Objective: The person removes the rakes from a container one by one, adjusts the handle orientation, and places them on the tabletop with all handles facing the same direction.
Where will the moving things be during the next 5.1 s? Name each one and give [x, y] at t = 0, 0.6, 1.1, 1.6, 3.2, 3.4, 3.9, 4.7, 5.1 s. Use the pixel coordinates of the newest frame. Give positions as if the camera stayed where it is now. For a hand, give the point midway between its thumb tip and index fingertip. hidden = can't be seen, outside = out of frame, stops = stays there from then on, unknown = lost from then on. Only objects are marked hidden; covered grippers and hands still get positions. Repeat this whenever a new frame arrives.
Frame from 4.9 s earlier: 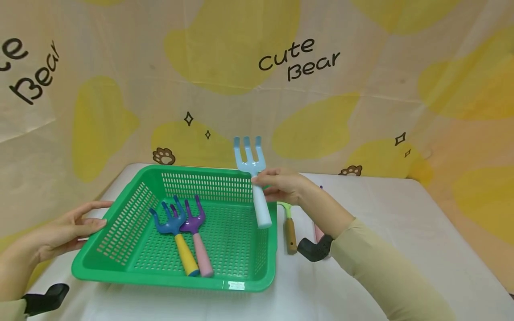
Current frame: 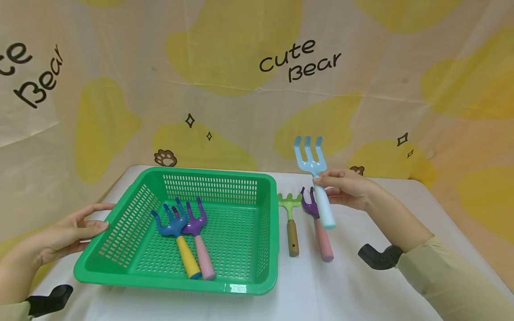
light blue toy rake: [316, 180] [323, 181] [328, 182] [331, 185] [339, 189] [340, 190] [344, 190] [346, 193] [347, 195]
right hand: [313, 181] [319, 181] [324, 183] [326, 185] [336, 189] [336, 190] [340, 191] [342, 194] [343, 195]

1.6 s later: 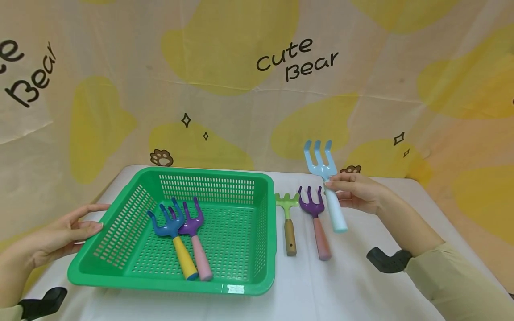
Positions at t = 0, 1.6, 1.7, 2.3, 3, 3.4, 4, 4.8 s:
light blue toy rake: [328, 185] [336, 189] [337, 190] [341, 190] [344, 193] [344, 195] [346, 198] [348, 207]
right hand: [323, 184] [333, 189] [334, 189] [337, 190] [340, 193] [340, 194] [341, 197] [342, 207]

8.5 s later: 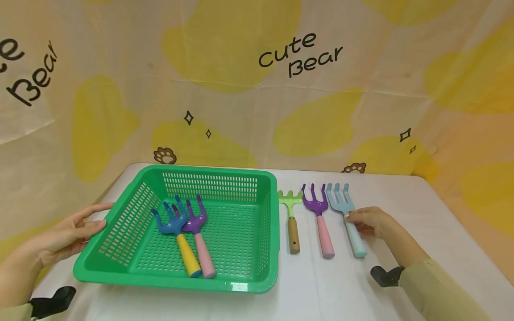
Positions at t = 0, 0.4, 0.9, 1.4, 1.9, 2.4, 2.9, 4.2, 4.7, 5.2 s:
right hand: [346, 220] [345, 221] [344, 221] [346, 221] [346, 218] [345, 211] [338, 201] [331, 185] [322, 178] [315, 175]

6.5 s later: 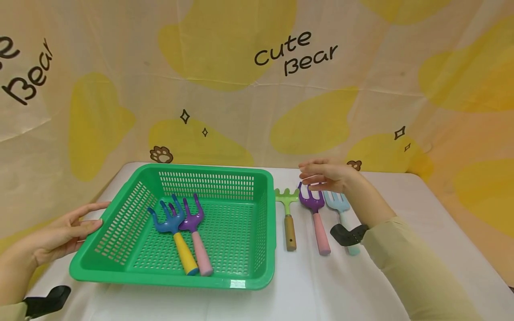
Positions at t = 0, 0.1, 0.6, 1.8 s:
right hand: [297, 169] [296, 169] [290, 167] [270, 165]

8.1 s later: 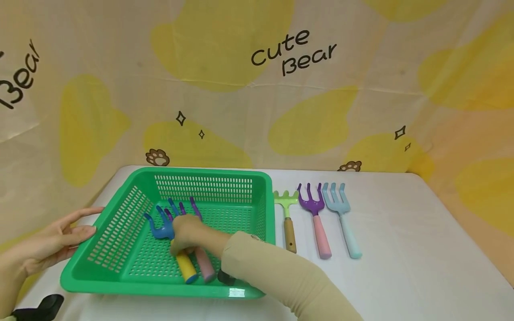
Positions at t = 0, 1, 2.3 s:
blue rake with yellow handle: [175, 242] [173, 238] [168, 231]
right hand: [174, 249] [172, 245] [164, 236]

